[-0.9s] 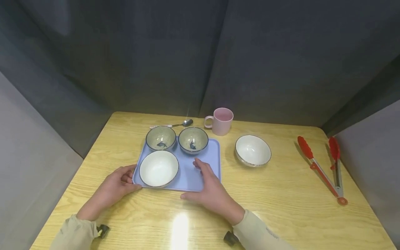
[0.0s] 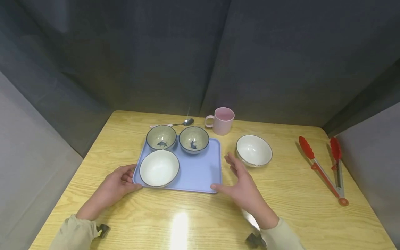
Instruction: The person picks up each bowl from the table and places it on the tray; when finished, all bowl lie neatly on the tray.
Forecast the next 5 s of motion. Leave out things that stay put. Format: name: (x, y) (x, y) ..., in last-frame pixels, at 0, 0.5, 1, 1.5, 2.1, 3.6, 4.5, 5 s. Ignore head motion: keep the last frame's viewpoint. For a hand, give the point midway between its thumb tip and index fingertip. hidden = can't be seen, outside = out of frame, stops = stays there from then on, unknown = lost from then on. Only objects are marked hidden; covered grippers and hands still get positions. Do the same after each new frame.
right hand: (225, 168) (239, 163) (255, 156) (264, 154) (270, 151) (265, 154) stops

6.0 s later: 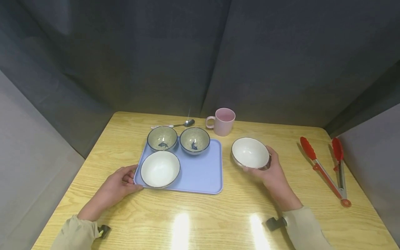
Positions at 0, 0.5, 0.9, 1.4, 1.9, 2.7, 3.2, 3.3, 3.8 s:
white bowl with dark rim: (250, 154) (240, 158) (230, 162) (220, 165) (209, 169) (201, 170) stops
right hand: (260, 156) (250, 160) (241, 164) (231, 167) (221, 169) (213, 170) stops

